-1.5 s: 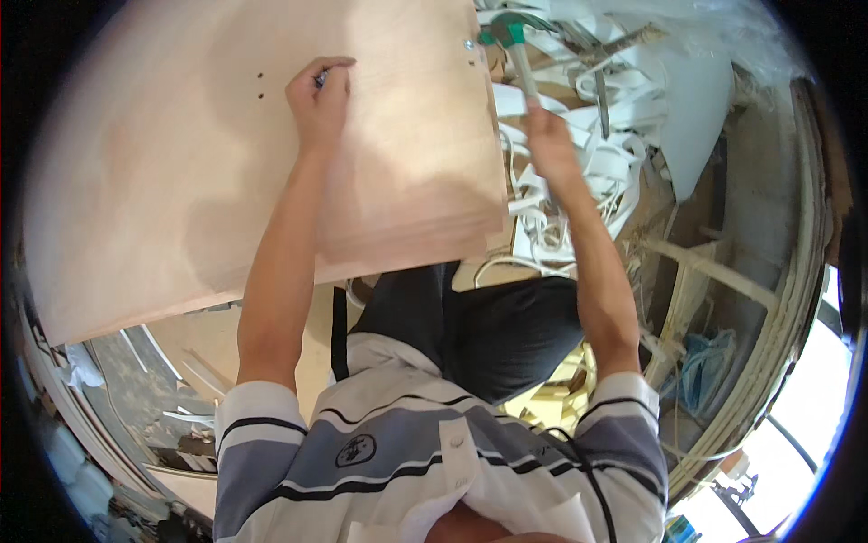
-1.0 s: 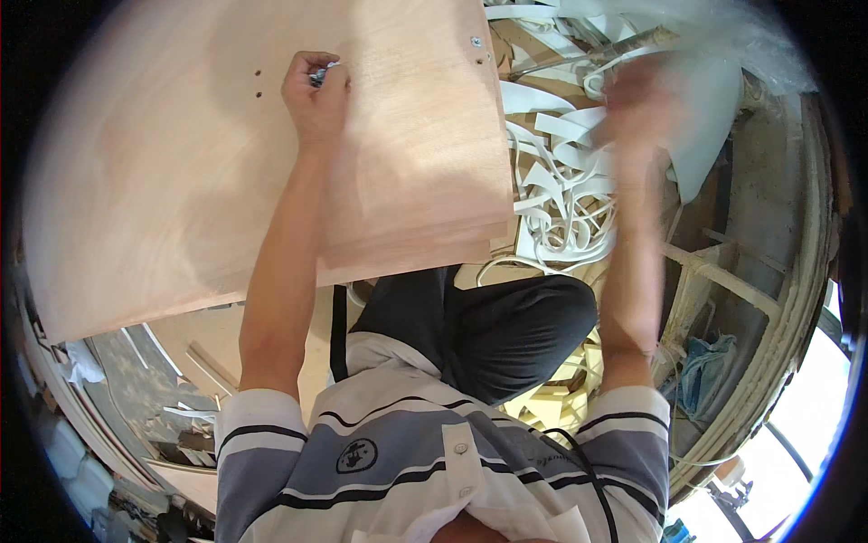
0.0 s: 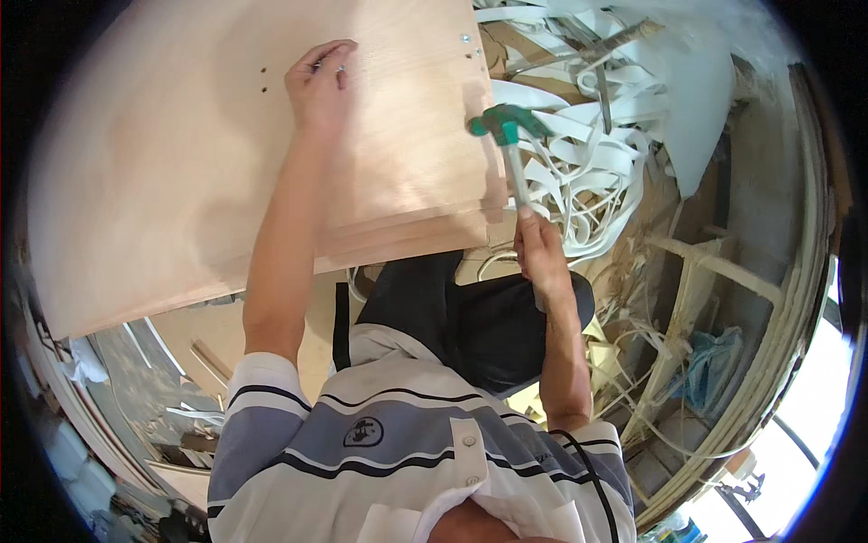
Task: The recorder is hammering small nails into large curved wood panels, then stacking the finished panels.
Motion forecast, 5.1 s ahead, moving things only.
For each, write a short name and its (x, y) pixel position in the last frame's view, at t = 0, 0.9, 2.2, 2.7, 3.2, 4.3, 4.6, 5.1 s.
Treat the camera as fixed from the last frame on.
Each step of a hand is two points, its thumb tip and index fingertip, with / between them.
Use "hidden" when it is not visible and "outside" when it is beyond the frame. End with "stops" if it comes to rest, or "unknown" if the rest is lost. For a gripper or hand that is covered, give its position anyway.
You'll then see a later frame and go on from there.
green claw hammer: (513, 157) (514, 174) (520, 174) (518, 173) (522, 167) (538, 67) (564, 70) (612, 80)
handful of small metal fasteners: (316, 67) hidden hidden hidden hidden (321, 93) (310, 96) (312, 92)
left hand: (346, 47)/(349, 41) (466, 46)/(459, 45) (460, 49)/(449, 48) (457, 43)/(449, 41) (424, 23)/(420, 27) (336, 57)/(333, 96) (323, 64)/(332, 95) (328, 68)/(328, 105)
right hand: (527, 207)/(520, 241) (519, 220)/(503, 254) (523, 218)/(505, 249) (520, 217)/(504, 247) (530, 210)/(512, 240) (560, 127)/(564, 118) unknown

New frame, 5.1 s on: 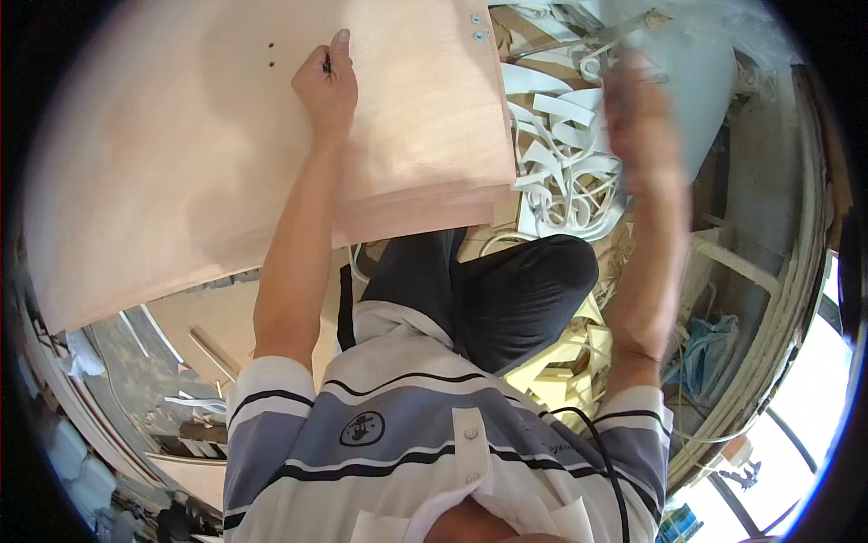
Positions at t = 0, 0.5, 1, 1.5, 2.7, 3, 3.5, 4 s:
green claw hammer: (627, 68) (540, 63) (596, 68) (454, 141) stops
handful of small metal fasteners: (327, 65) (331, 61) (332, 61) (259, 115) (249, 68) hidden hidden hidden
small silver fastener: hidden hidden hidden hidden (254, 56) (278, 37) (279, 41) (270, 42)
left hand: (344, 42)/(342, 79) (346, 34)/(342, 71) (348, 28)/(351, 63) (248, 84)/(259, 90) (258, 40)/(264, 42) (281, 29)/(284, 29) (281, 38)/(281, 36) (272, 40)/(271, 38)
right hand: (627, 58)/(606, 93) (550, 97)/(547, 119) (569, 99)/(563, 99) (464, 198)/(466, 197) (459, 202)/(458, 195) (462, 199)/(460, 208) (461, 202)/(458, 190) (460, 200)/(455, 194)

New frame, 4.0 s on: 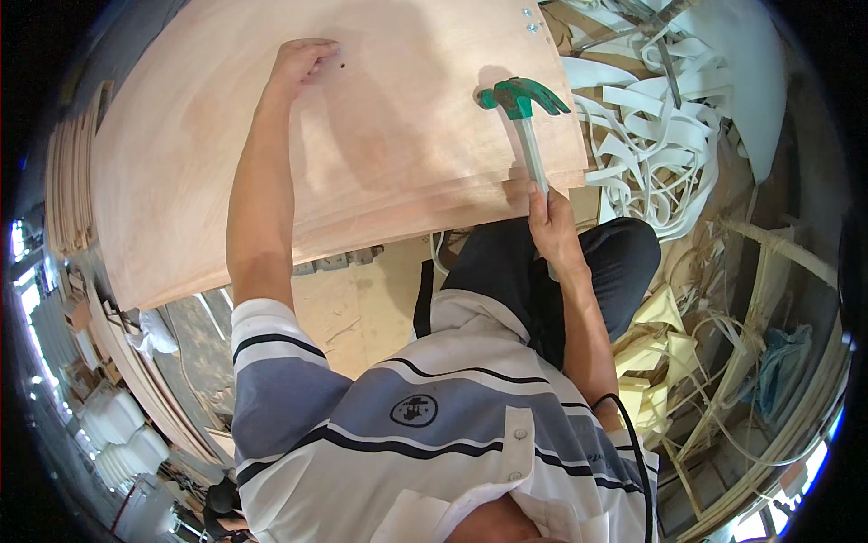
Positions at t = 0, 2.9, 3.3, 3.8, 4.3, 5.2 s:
green claw hammer: (525, 133) (387, 50) (487, 88) (488, 85) (483, 90) (481, 91)
handful of small metal fasteners: hidden (248, 126) (253, 125) (315, 87) (319, 81) (316, 72)
left hand: (337, 47)/(336, 46) (253, 108)/(258, 112) (251, 108)/(254, 106) (310, 63)/(328, 67) (323, 57)/(330, 56) (343, 58)/(339, 57)
right hand: (532, 185)/(529, 181) (427, 88)/(441, 87) (516, 136)/(517, 132) (514, 132)/(513, 131) (510, 133)/(509, 134) (509, 135)/(510, 138)

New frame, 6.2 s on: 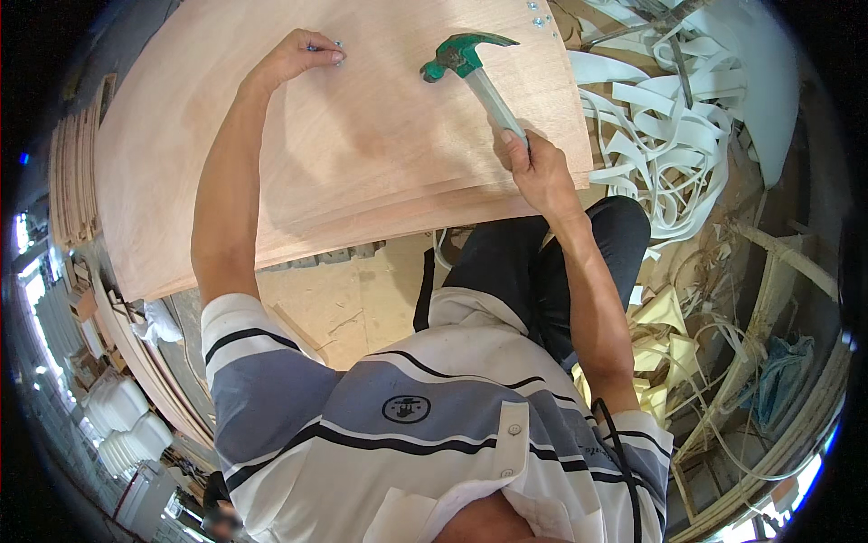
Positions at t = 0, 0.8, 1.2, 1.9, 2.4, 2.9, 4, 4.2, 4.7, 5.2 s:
green claw hammer: (481, 86) (486, 88) (486, 84) (496, 73) (486, 74) (485, 73) (484, 75) stops
left hand: (340, 56)/(339, 54) (340, 53)/(336, 55) (337, 52)/(333, 59) (307, 47)/(325, 56) (347, 49)/(336, 69) (348, 55)/(339, 58) (343, 53)/(340, 56) (338, 55)/(336, 55) (339, 60)/(337, 61) (336, 52)/(335, 55)
right hand: (509, 135)/(513, 143) (508, 133)/(511, 140) (511, 130)/(517, 139) (517, 122)/(521, 130) (507, 121)/(514, 141) (507, 124)/(510, 130) (504, 126)/(507, 135) (505, 124)/(509, 129) (499, 121)/(505, 128) (500, 126)/(502, 127)

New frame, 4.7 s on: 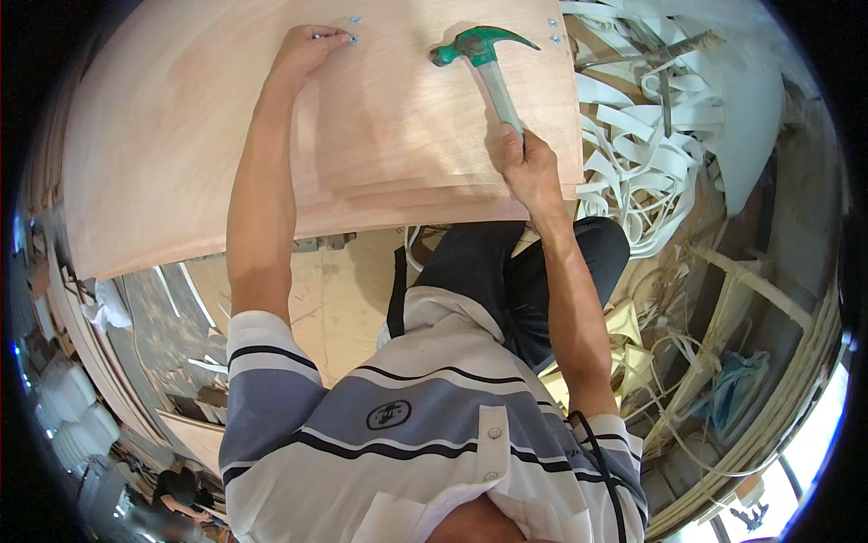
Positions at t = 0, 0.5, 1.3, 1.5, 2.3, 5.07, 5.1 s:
green claw hammer: (494, 79) (491, 78) (407, 30) (403, 33) (402, 30) outside outside
handful of small metal fasteners: (319, 37) (322, 34) (326, 29) (338, 27) (339, 27) hidden hidden
left hand: (349, 38)/(344, 39) (347, 30)/(344, 33) (349, 33)/(350, 33) (350, 28)/(350, 32) (353, 29)/(351, 35) (236, 81)/(250, 86) (236, 82)/(250, 88)
right hand: (506, 126)/(506, 133) (506, 130)/(504, 132) (439, 72)/(459, 87) (432, 75)/(449, 83) (438, 67)/(460, 73) outside outside

